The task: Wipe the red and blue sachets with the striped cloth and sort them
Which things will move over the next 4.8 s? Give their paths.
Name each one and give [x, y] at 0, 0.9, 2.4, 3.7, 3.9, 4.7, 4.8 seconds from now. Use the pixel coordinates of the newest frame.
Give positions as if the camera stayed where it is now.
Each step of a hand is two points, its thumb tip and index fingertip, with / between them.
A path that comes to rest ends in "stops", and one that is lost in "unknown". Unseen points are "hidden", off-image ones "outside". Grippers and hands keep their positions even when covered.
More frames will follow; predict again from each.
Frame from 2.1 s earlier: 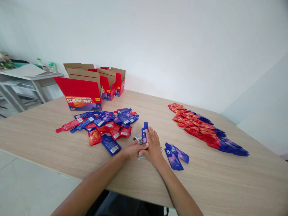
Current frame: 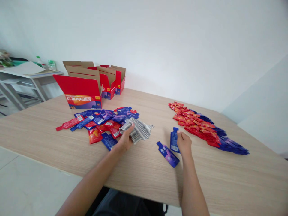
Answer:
grey and white striped cloth: [140, 130] [143, 145] [141, 139] [144, 148] [142, 138] [143, 143] [142, 142]
blue sachet: [175, 140] [149, 134] [144, 138] [148, 133] [145, 132] [147, 131] [148, 130]
left hand: [134, 123]/[135, 124] [152, 142]/[149, 137] [140, 129]/[150, 129] [143, 133]/[155, 136] [137, 128]/[150, 129] [136, 129]/[151, 132] [135, 128]/[150, 132]
right hand: [176, 129]/[178, 138] [151, 134]/[152, 127] [138, 150]/[146, 130] [146, 145]/[143, 135] [145, 144]/[141, 139] [148, 138]/[149, 132] [148, 136]/[151, 131]

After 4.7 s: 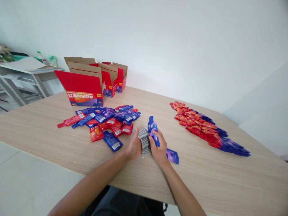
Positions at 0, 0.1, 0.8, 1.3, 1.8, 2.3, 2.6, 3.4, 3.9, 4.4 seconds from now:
grey and white striped cloth: [144, 142] [144, 142] [142, 138] [140, 136] [144, 149] [137, 137] [140, 141] [138, 136] [143, 149] [146, 136]
blue sachet: [153, 131] [153, 130] [151, 132] [149, 131] [148, 132] [145, 132] [146, 134] [146, 134] [145, 136] [141, 135]
left hand: [138, 128]/[153, 132] [137, 127]/[152, 131] [133, 124]/[150, 125] [132, 124]/[148, 125] [141, 131]/[154, 132] [130, 122]/[147, 124] [135, 124]/[152, 128] [129, 122]/[148, 124] [141, 130]/[154, 131] [133, 123]/[147, 126]
right hand: [150, 137]/[151, 132] [150, 135]/[153, 131] [150, 137]/[147, 129] [149, 139]/[147, 130] [149, 139]/[146, 131] [145, 139]/[142, 132] [146, 140]/[143, 133] [144, 142]/[142, 133] [141, 150]/[144, 133] [146, 148]/[144, 133]

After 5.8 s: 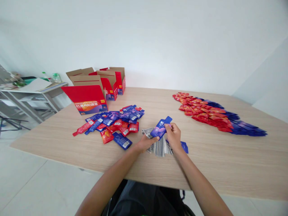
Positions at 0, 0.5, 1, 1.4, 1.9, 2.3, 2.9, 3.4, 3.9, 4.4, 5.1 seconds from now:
grey and white striped cloth: [158, 146] [145, 129] [154, 134] [154, 141] [149, 136] [152, 140] [145, 130] [148, 135] [148, 133] [147, 131] [152, 139]
blue sachet: [161, 128] [134, 118] stops
blue sachet: [182, 147] [175, 146] [176, 138] [161, 136] [154, 129] [158, 126] [153, 130] [151, 129] [148, 128] [149, 128] [156, 126]
left hand: [161, 139]/[157, 131] [140, 120]/[138, 121] [148, 125]/[151, 128] [152, 128]/[160, 132] [154, 130]/[155, 129] [152, 128]/[158, 130] [139, 121]/[150, 120] [143, 124]/[154, 123] unknown
right hand: [167, 124]/[167, 126] [167, 146]/[167, 134] [170, 127]/[175, 133] [163, 125]/[165, 127] [154, 133]/[154, 124] [156, 132]/[154, 123] [151, 140]/[151, 127] [152, 147]/[151, 130] [152, 142]/[150, 131] [156, 138]/[150, 131] [157, 133]/[156, 124]

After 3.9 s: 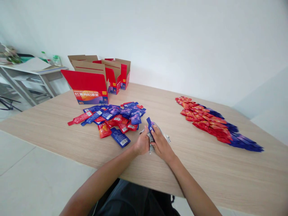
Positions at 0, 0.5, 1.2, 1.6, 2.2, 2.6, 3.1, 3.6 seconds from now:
grey and white striped cloth: [148, 133] [148, 131] [151, 140] [150, 136] [148, 135] [151, 143] [152, 126] [148, 137]
blue sachet: [151, 128] [151, 129] [159, 127] [156, 127] [153, 131] [152, 132] [147, 135] [155, 128]
right hand: [152, 144]/[152, 132] [156, 140]/[152, 132] [158, 135]/[159, 125] [156, 136]/[157, 126] [150, 147]/[154, 129] [156, 149]/[153, 130] [144, 153]/[146, 134] [152, 156]/[157, 126]

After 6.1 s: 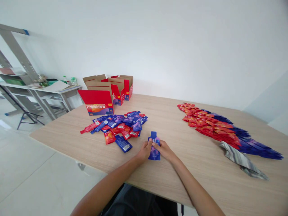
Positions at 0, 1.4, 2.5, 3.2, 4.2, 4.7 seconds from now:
blue sachet: [154, 147] [177, 155] stops
blue sachet: [123, 143] [138, 155] [145, 153] [188, 149] [189, 159] [189, 159]
red sachet: [109, 137] [109, 137] [109, 137] [110, 136] [111, 148] [112, 147]
right hand: [154, 141]/[155, 144] [162, 148]/[161, 149] [145, 158]/[145, 164] [192, 149]/[189, 147] [157, 153]/[155, 150] [144, 160]/[144, 153]

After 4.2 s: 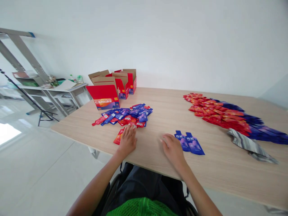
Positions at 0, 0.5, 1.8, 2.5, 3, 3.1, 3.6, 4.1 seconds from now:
red sachet: [120, 137] [120, 137] [123, 134] [130, 139] [129, 138] [130, 139] [128, 141] [126, 147]
red sachet: [141, 124] [137, 124] [146, 144] [138, 142] [135, 141] stops
red sachet: [133, 125] [133, 125] [133, 125] [133, 125] [133, 125] [133, 125] [132, 127] [127, 132]
left hand: [135, 138]/[136, 128] [139, 127]/[141, 126] [133, 143]/[127, 133] [138, 149]/[134, 140] [135, 147]/[131, 136] [133, 141]/[130, 130] [132, 133]/[134, 128] [132, 137]/[133, 130]
right hand: [162, 140]/[161, 138] [151, 147]/[150, 141] [148, 143]/[149, 143] [141, 147]/[138, 143] [138, 151]/[137, 143] [135, 152]/[137, 142] [126, 166]/[129, 146] [122, 167]/[122, 148]

